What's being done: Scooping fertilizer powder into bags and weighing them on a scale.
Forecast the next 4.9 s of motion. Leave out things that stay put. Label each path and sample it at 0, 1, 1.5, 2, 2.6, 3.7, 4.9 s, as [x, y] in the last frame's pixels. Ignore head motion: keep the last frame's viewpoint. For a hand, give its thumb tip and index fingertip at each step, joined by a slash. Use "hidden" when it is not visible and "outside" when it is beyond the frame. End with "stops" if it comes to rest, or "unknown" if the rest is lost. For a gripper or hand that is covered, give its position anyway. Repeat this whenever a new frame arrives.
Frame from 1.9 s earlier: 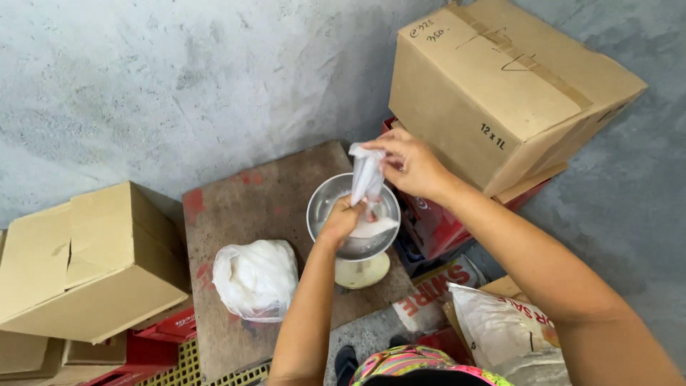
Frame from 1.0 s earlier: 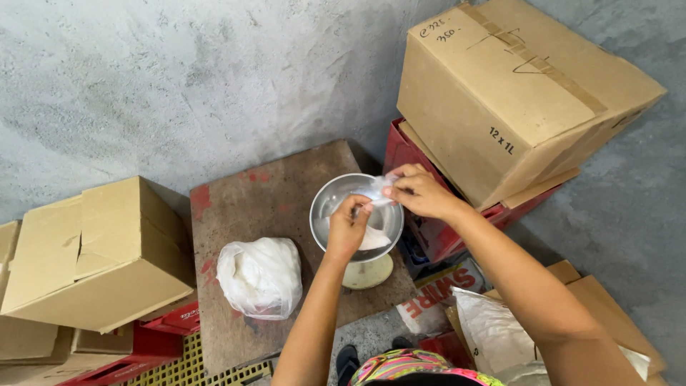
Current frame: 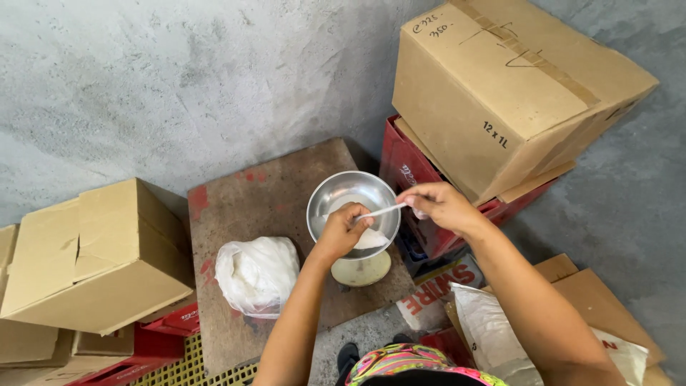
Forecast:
small plastic bag of white powder: [371, 234] [349, 229] [364, 215] [363, 196] [358, 211] [380, 207] [380, 207]
left hand: [371, 219]/[368, 219] [355, 206]/[356, 203] [352, 194]/[356, 187] [353, 196]/[354, 192] [356, 201]/[358, 201] [371, 238]/[355, 207] [461, 372]/[446, 329]
right hand: [406, 201]/[397, 204] [375, 201]/[370, 202] [369, 206]/[371, 188] [359, 208]/[360, 197] [365, 200]/[359, 193] [428, 245]/[447, 215] [511, 370]/[535, 341]

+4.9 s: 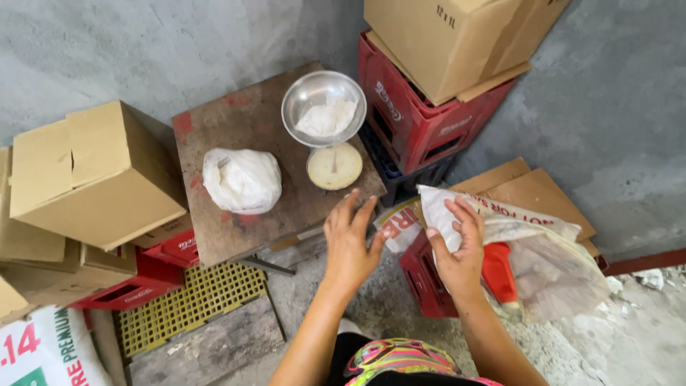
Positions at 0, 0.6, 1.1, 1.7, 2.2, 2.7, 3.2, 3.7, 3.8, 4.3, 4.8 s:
small plastic bag of white powder: [326, 118] [326, 118] [320, 127] [217, 183] outside outside outside outside [4, 277] hidden hidden
left hand: [386, 232]/[371, 196] [298, 156]/[280, 125] [306, 139]/[294, 115] [192, 204]/[182, 195] outside outside outside outside outside outside [6, 246]/[12, 234]
right hand: [431, 228]/[448, 201] [340, 146]/[344, 125] [327, 131]/[329, 115] [226, 168]/[216, 161] [38, 374]/[19, 374] outside outside outside [2, 273]/[2, 267] outside [24, 251]/[28, 244]

